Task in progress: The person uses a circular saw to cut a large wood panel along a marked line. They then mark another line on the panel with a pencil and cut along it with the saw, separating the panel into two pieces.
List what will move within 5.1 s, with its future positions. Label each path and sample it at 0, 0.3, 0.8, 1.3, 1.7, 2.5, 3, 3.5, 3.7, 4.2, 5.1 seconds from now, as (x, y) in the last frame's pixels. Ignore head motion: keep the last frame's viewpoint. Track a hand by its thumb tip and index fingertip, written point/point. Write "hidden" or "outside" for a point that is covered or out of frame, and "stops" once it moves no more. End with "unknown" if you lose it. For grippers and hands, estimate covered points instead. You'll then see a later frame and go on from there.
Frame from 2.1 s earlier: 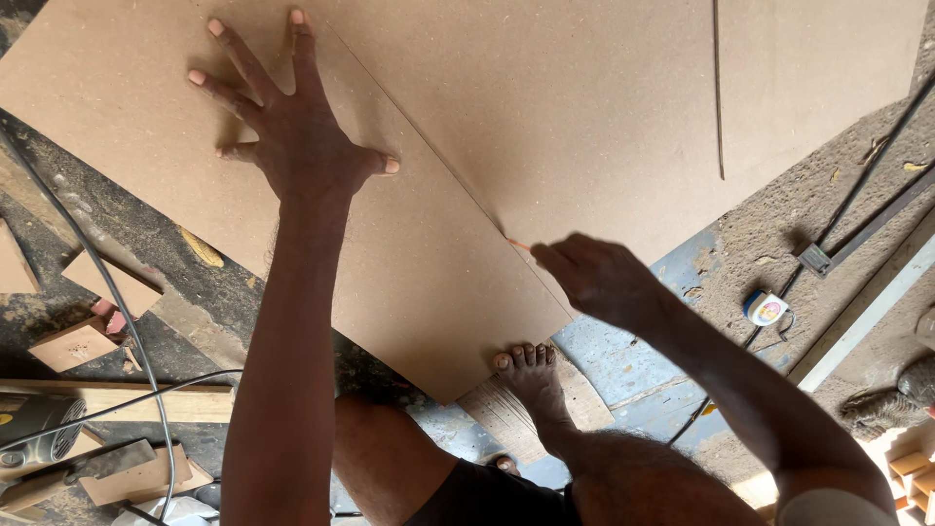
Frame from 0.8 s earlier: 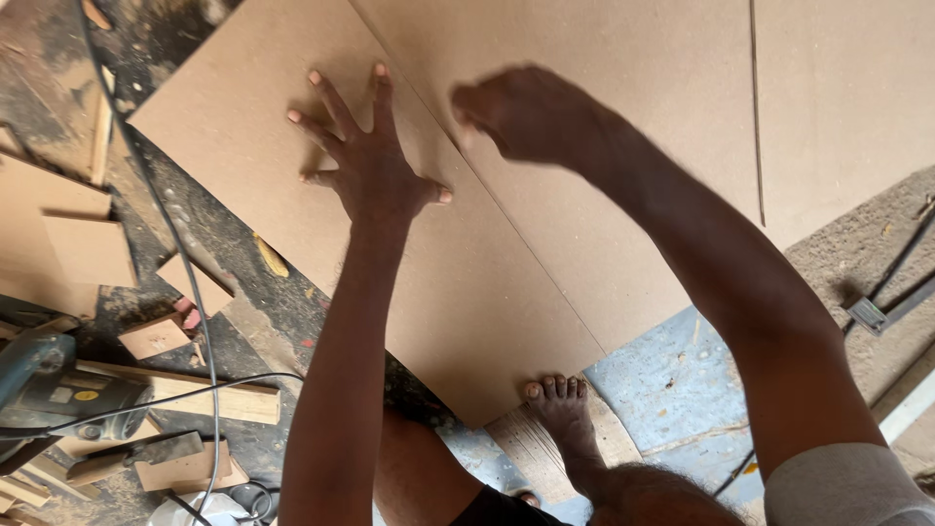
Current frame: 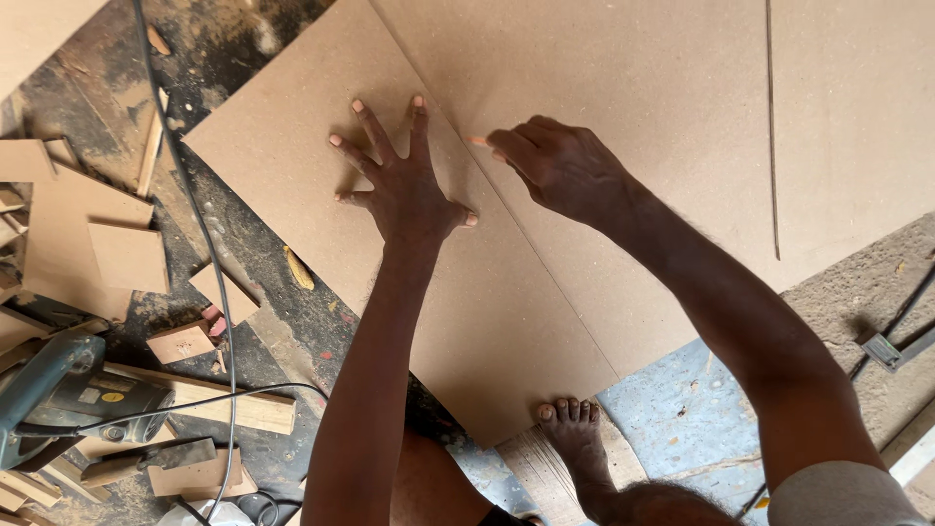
pencil: (485, 143) (461, 112) (439, 89) (459, 116) (389, 13) (382, 3) (396, 13) (410, 20) outside (432, 72) outside
right hand: (508, 157)/(494, 142) (483, 135)/(481, 110) (452, 111)/(461, 100) (470, 128)/(483, 131) (406, 36)/(418, 32) (397, 21)/(416, 25) (414, 22)/(418, 18) (427, 18)/(418, 12) (417, 6)/outside (457, 60)/(441, 61) outside

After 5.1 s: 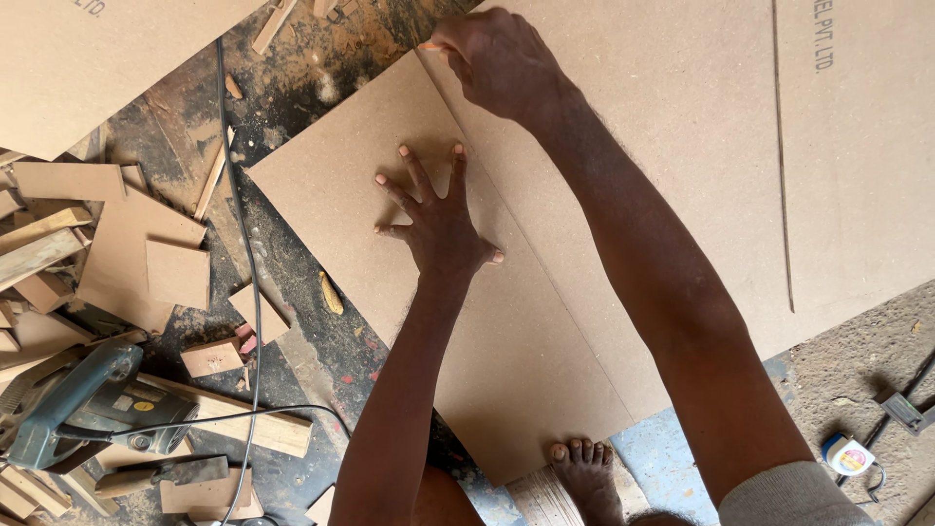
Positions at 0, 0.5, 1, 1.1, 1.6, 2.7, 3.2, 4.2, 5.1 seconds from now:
pencil: (434, 47) (459, 98) (451, 84) (470, 117) (557, 218) (536, 265) (538, 248) (588, 291) outside
narrow rectangular MDF board: (437, 262) (436, 261) (435, 260) (435, 260) (432, 258) (417, 265) (429, 250) (411, 169) outside
left hand: (502, 257)/(460, 145) (503, 258)/(460, 145) (503, 257)/(459, 146) (503, 255)/(459, 144) (500, 252)/(453, 141) (399, 279)/(315, 269) (399, 288)/(369, 301) (375, 296)/(356, 298) (485, 328)/(456, 305)
right hand: (439, 47)/(433, 40) (478, 85)/(462, 83) (483, 93)/(454, 80) (515, 126)/(476, 111) (577, 237)/(574, 230) (552, 284)/(546, 276) (552, 260)/(545, 257) (606, 320)/(602, 312) (905, 510)/(915, 504)

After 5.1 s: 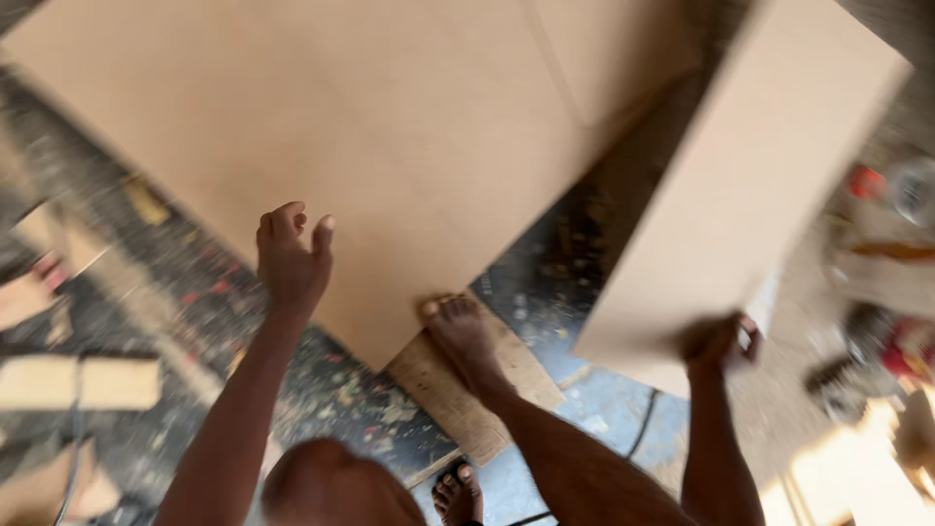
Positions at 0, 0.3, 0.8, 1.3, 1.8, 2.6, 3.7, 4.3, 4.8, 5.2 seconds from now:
pencil: (744, 338) (721, 324) (710, 296) (569, 208) (553, 203) (533, 220) (529, 218) (527, 216) (546, 208) (567, 215)
narrow rectangular MDF board: (745, 205) (696, 218) (673, 222) (655, 235) stops
large MDF panel: (343, 131) (343, 131) (376, 171) (346, 213) (371, 229) (356, 251) (352, 198) (341, 188) (365, 221) (369, 241)
notched MDF offcut strip: (178, 515) (178, 515) (178, 515) (178, 515) (178, 515) (178, 515) outside outside stops
left hand: (331, 222)/(298, 209) (286, 251)/(231, 255) (286, 249)/(270, 251) (226, 299)/(203, 310) (204, 315)/(189, 323) (180, 344)/(165, 350) (232, 432)/(210, 429) (97, 505)/(97, 505) (148, 523)/outside (250, 412)/(244, 417)
right hand: (735, 310)/(742, 304) (468, 304)/(468, 297) (448, 318)/(453, 316) (570, 221)/(571, 218) (556, 213)/(550, 218) (538, 230)/(534, 236) (537, 221)/(534, 227) (537, 218)/(534, 226) (556, 221)/(555, 222) (576, 231)/(577, 232)

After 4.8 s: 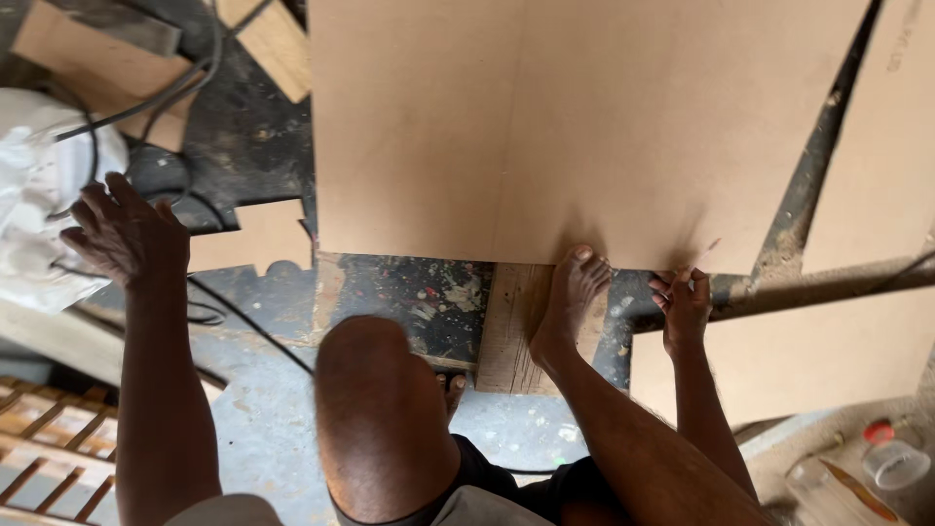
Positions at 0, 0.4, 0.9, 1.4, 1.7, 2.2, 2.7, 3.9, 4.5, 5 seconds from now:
pencil: (700, 259) (698, 277) (711, 264) (708, 264) (707, 265) (714, 283) (710, 307) stops
large MDF panel: (562, 131) (549, 150) (555, 133) (549, 137) (549, 131) (563, 51) stops
circular saw: outside outside outside outside outside outside outside outside outside (570, 153)
left hand: (160, 196)/(117, 179) (329, 189)/(314, 186) (342, 191)/(332, 182) (337, 199)/(326, 193) (338, 200)/(328, 193) (273, 159)/(266, 165) (253, 141)/(229, 125) (275, 153)/(252, 134) (279, 143)/(260, 134) (264, 129)/(246, 121)
right hand: (683, 272)/(677, 271) (681, 292)/(677, 293) (694, 264)/(688, 266) (686, 268)/(681, 272) (684, 269)/(680, 273) (688, 285)/(681, 291) (766, 195)/(769, 176) outside outside (643, 137)/(736, 47)

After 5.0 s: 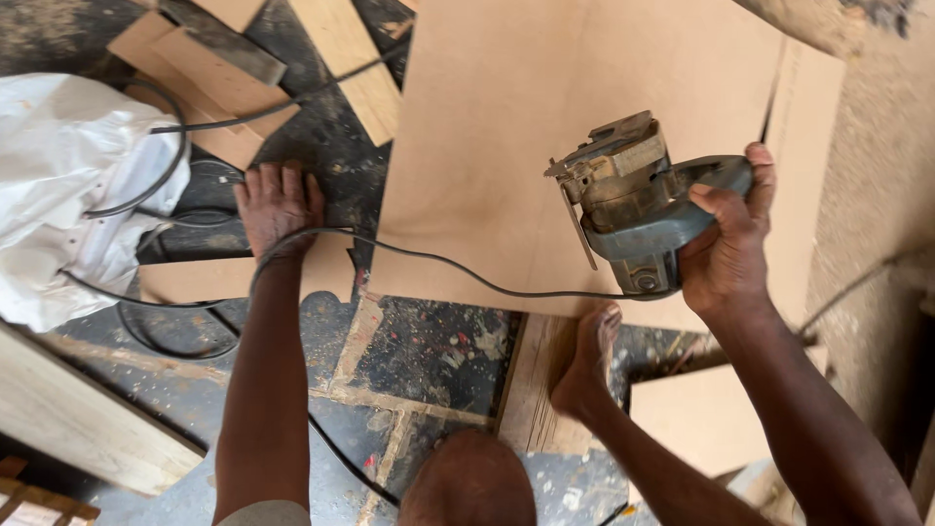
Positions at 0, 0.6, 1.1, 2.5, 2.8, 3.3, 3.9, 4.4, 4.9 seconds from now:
circular saw: (640, 207) (642, 277) (617, 310) (574, 349) (572, 344) (571, 339) stops
left hand: (310, 174)/(292, 165) (308, 169)/(289, 150) (378, 402)/(377, 395) (427, 235)/(377, 175) (425, 241)/(390, 187) (422, 238)/(383, 200) (427, 239)/(389, 197) (425, 239)/(388, 199) (421, 242)/(391, 206)
right hand: (702, 197)/(752, 149) (693, 285)/(744, 248) (671, 323)/(659, 323) (582, 388)/(587, 387) (579, 388)/(587, 387) stops

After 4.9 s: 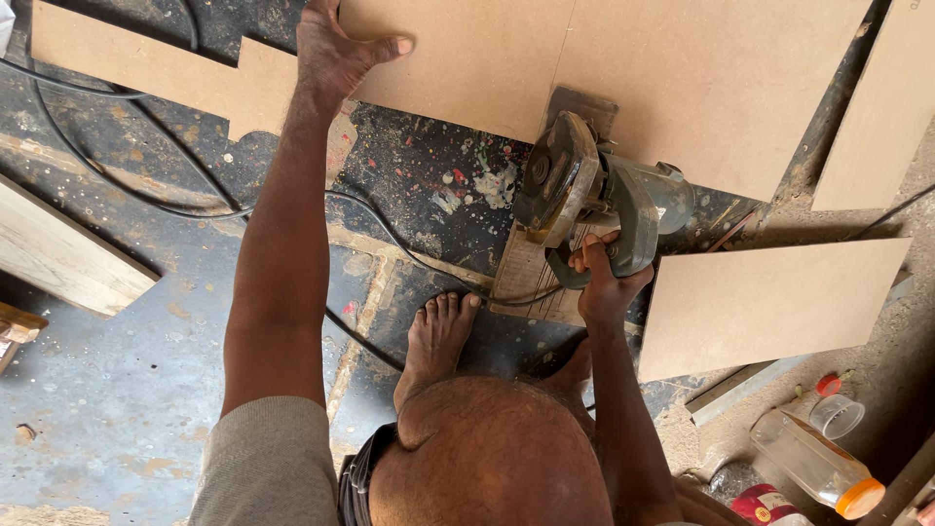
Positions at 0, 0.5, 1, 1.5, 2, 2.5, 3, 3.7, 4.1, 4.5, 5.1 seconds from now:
circular saw: (599, 190) (599, 186) (601, 178) (604, 173) (605, 167) (606, 158) (609, 148) (613, 139) (615, 133) (619, 125) (621, 111)
right hand: (593, 239)/(600, 244) (591, 236)/(599, 240) (597, 230)/(602, 234) (599, 224)/(606, 228) (600, 217)/(608, 220) (602, 209)/(611, 211) (603, 201)/(611, 203) (609, 190)/(618, 192) (612, 182)/(623, 185) (615, 174)/(623, 175) (619, 161)/(632, 161)

